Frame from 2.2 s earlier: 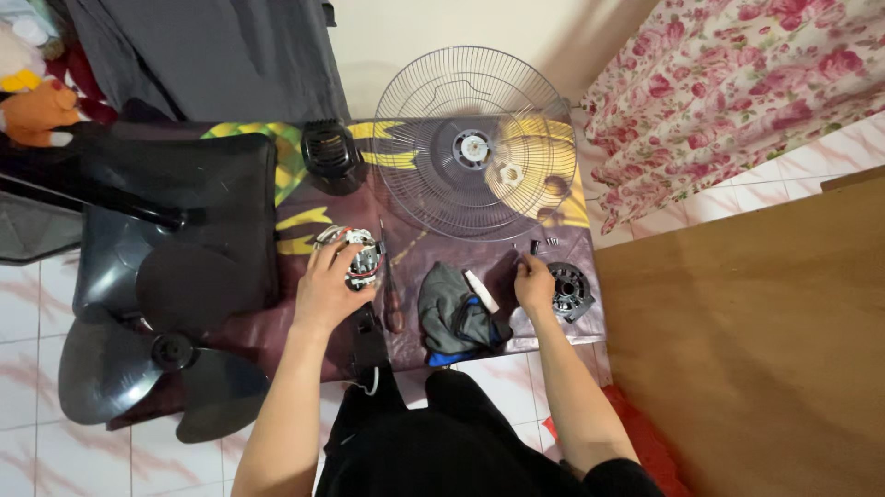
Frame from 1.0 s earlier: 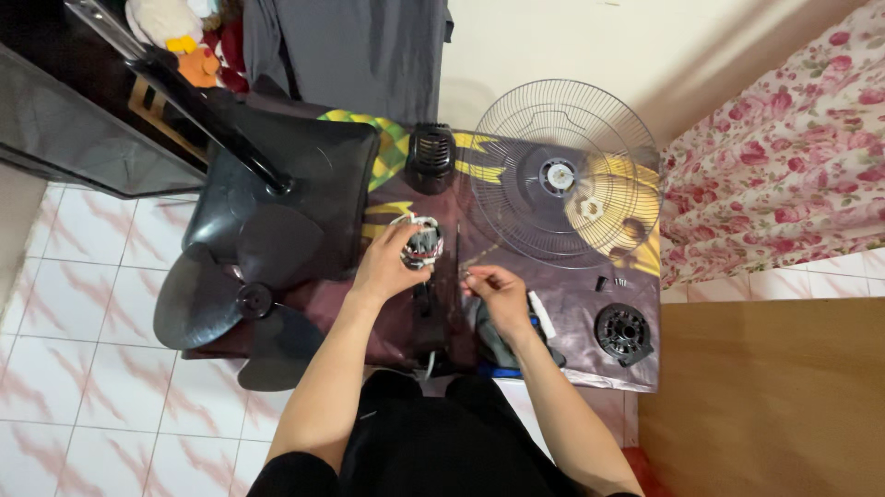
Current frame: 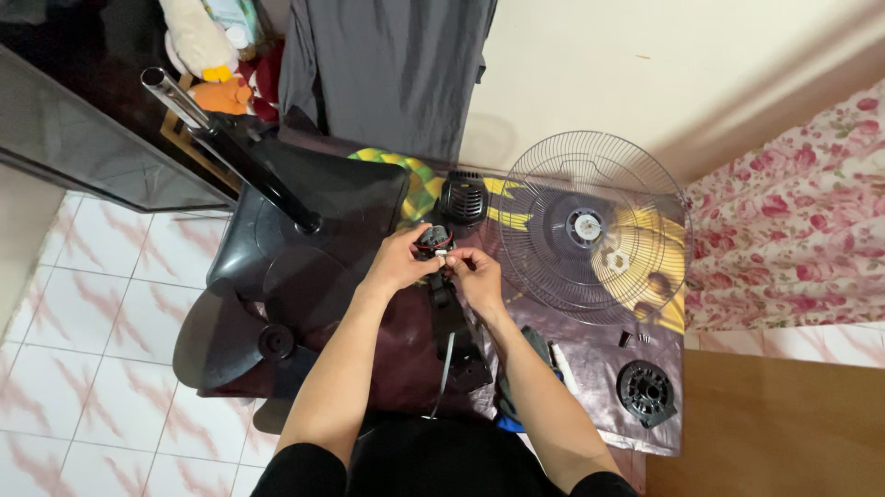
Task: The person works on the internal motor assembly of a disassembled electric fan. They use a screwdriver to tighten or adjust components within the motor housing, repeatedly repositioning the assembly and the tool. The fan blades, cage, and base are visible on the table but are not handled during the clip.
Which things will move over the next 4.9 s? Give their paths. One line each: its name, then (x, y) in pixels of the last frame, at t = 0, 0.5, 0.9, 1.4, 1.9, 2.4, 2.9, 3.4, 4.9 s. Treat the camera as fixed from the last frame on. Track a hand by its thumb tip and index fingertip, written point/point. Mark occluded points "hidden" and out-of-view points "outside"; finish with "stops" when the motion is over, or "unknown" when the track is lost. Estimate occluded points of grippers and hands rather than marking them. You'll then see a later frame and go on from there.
fan motor assembly with black neck: (434, 244) (432, 239) (435, 240) (433, 238) (438, 254) (453, 291) (466, 303) (453, 293) (455, 280)
left hand: (438, 264)/(428, 222) (437, 257)/(425, 218) (438, 258)/(426, 219) (437, 257)/(426, 217) (442, 271)/(431, 230) (456, 313)/(445, 271) (464, 338)/(465, 297) (456, 328)/(459, 312) (454, 322)/(459, 304)
right hand: (450, 256)/(449, 255) (447, 251)/(445, 250) (446, 248)/(445, 248) (445, 249)/(445, 247) (457, 275)/(453, 269) (467, 323)/(462, 310) (477, 321)/(473, 317) (488, 319)/(483, 314) (493, 315)/(507, 309)

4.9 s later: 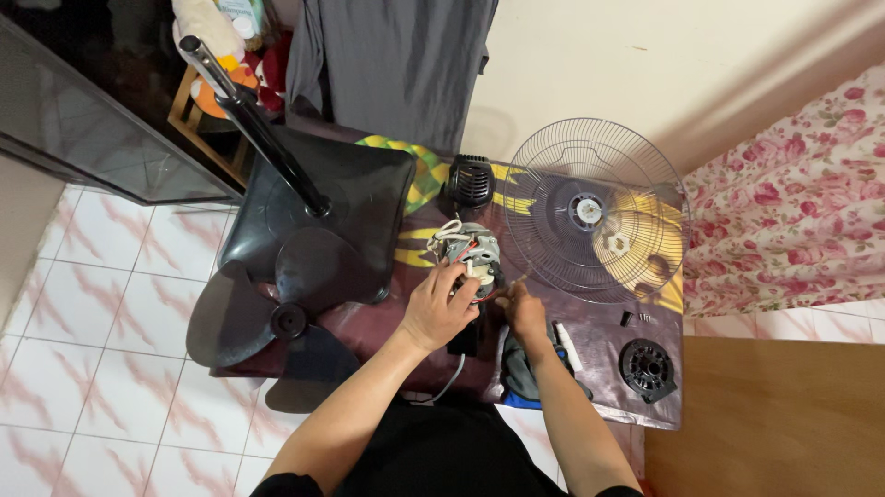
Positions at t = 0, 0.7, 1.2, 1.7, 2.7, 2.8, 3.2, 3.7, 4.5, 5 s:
fan motor assembly with black neck: (470, 257) (475, 258) (474, 291) (477, 305) (483, 292) (484, 289) (477, 271) (461, 277) (453, 271) (456, 272)
gray and blue cloth: (524, 371) (524, 371) (524, 371) (524, 371) (524, 371) (524, 371) (524, 371) (524, 371) (524, 371) (551, 359)
left hand: (469, 298)/(476, 278) (472, 301)/(481, 280) (468, 329)/(472, 325) (466, 345)/(474, 346) (475, 336)/(482, 327) (475, 330)/(483, 320) (470, 312)/(475, 291) (459, 309)/(460, 270) (450, 296)/(450, 257) (453, 295)/(452, 258)
right hand: (499, 299)/(512, 294) (502, 309)/(515, 301) (510, 306)/(512, 300) (510, 310)/(511, 303) (508, 323)/(509, 311) (509, 322)/(509, 311) (505, 317)/(508, 312) (500, 318)/(504, 311) (502, 317)/(506, 309) (529, 361)/(547, 346)

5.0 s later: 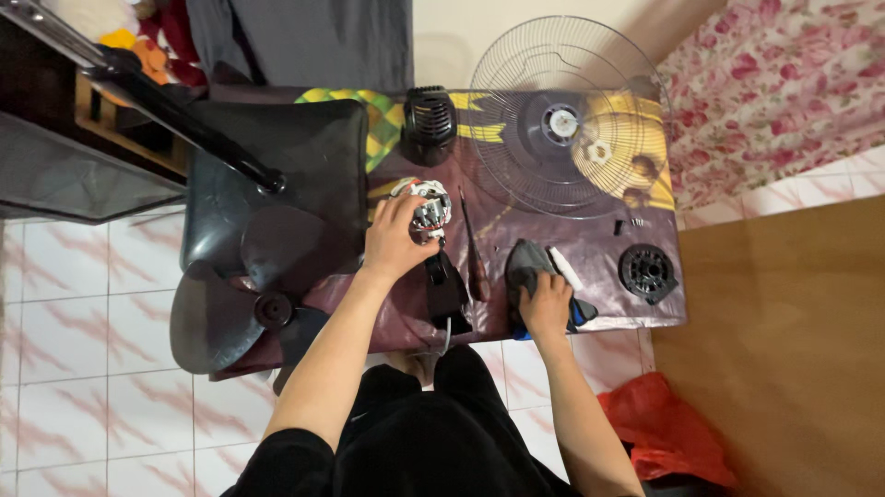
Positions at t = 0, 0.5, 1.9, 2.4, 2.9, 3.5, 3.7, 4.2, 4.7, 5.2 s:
gray and blue cloth: (532, 280) (601, 303) (513, 294) (513, 294) (513, 294) (513, 294) (513, 294) (513, 294) (521, 292) (523, 300)
small white tube: (566, 268) (566, 268) (567, 263) (547, 265) (554, 260) stops
round black plastic motor plate: (646, 272) (646, 272) (646, 272) (646, 272) (638, 268) (586, 265) (581, 266) (611, 269) (616, 275) (616, 275)
right hand: (524, 288)/(539, 270) (615, 296)/(610, 287) (552, 269)/(554, 258) (540, 274)/(547, 263) (625, 276)/(643, 271) (574, 274)/(590, 267) (571, 272)/(588, 267) (606, 273)/(623, 275) (500, 289)/(513, 269) (423, 306)/(451, 255)

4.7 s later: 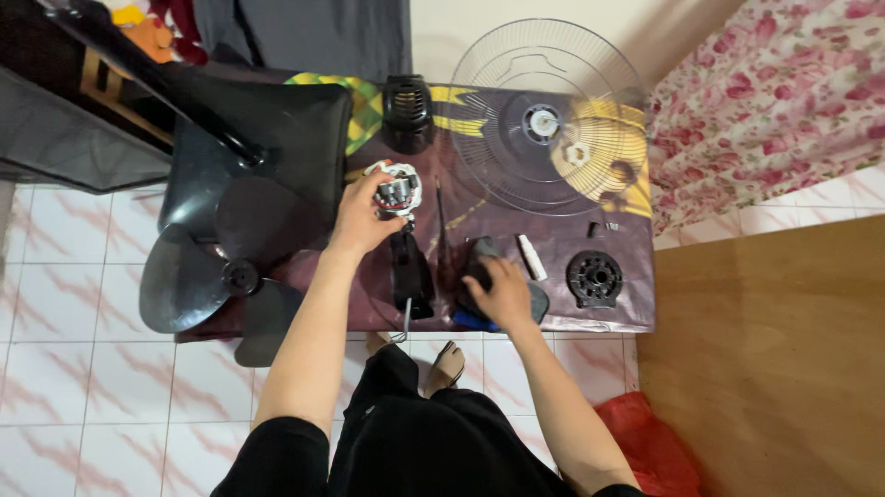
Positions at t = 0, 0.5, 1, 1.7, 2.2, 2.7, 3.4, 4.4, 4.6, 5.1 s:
fan motor assembly with black neck: (397, 195) (395, 196) (367, 180) (374, 189) (379, 189) (380, 184) (376, 174) (368, 155) (364, 159) (370, 202)
gray and blue cloth: (487, 283) (437, 277) stops
left hand: (403, 223)/(389, 179) (396, 222)/(387, 177) (369, 196)/(351, 159) (377, 202)/(369, 167) (378, 203)/(372, 168) (382, 200)/(372, 155) (380, 190)/(369, 149) (373, 166)/(355, 133) (372, 170)/(354, 135) (374, 222)/(352, 173)
right hand: (467, 280)/(482, 260) (388, 289)/(422, 243) (385, 264)/(399, 241) (395, 263)/(395, 252) (407, 259)/(401, 261) (420, 251)/(407, 252) (420, 229)/(407, 243) (413, 182)/(397, 210) (409, 202)/(399, 223) (382, 265)/(386, 256)

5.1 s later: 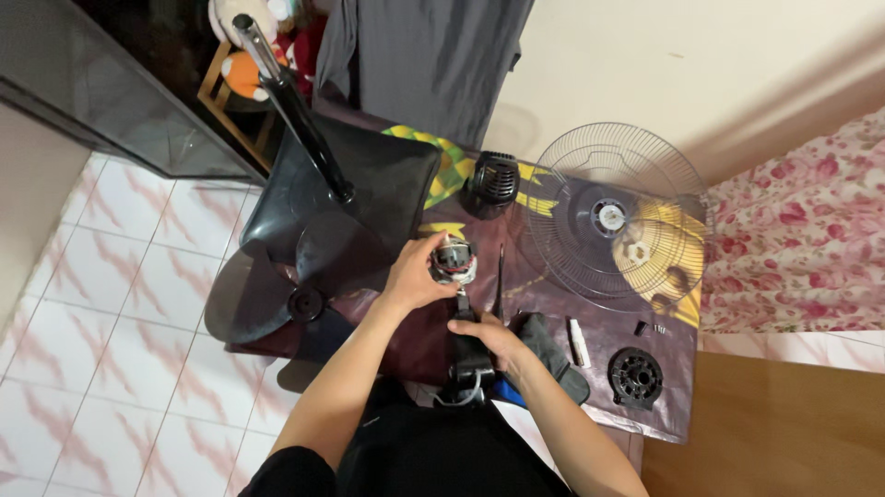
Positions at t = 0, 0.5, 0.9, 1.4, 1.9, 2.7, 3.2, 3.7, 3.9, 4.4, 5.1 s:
fan motor assembly with black neck: (452, 262) (462, 269) (476, 262) (483, 278) (483, 286) (486, 274) (486, 273) (478, 273) (474, 274) stops
left hand: (455, 284)/(446, 233) (457, 304)/(458, 266) (468, 302)/(472, 286) (468, 315)/(478, 312) (470, 325)/(476, 322) (474, 313)/(479, 305) (477, 309)/(478, 254) (469, 303)/(471, 257) (468, 305)/(465, 256) (467, 304)/(466, 258) (466, 304)/(471, 265)
right hand: (452, 325)/(450, 313) (445, 333)/(456, 298) (453, 303)/(458, 278) (452, 312)/(454, 289) (460, 334)/(469, 301) (496, 321)/(512, 245) (504, 281)/(508, 243) (522, 268)/(501, 248) (527, 264)/(500, 251) (525, 264)/(497, 255) (516, 269)/(492, 259)

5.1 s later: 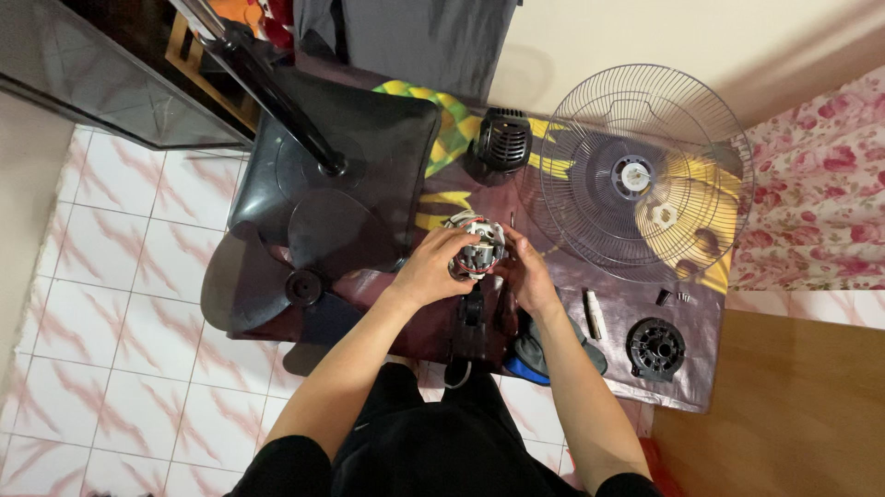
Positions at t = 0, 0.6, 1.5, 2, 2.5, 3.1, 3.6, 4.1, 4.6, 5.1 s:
fan motor assembly with black neck: (477, 250) (478, 249) (480, 250) (478, 249) (479, 248) (483, 214) (483, 189) stops
left hand: (472, 279)/(476, 239) (472, 279)/(471, 239) (473, 280)/(471, 238) (469, 280)/(469, 237) (468, 281)/(471, 237) (484, 235)/(473, 183) (486, 207)/(473, 158) (486, 210)/(477, 158) (487, 198)/(478, 160) (485, 198)/(475, 157)
right hand: (525, 239)/(500, 227) (510, 273)/(506, 238) (507, 256)/(504, 232) (502, 256)/(502, 231) (495, 256)/(501, 232) (502, 200)/(495, 202) (501, 172)/(495, 184) (496, 179)/(494, 192) (498, 181)/(501, 190) (496, 178)/(502, 187)

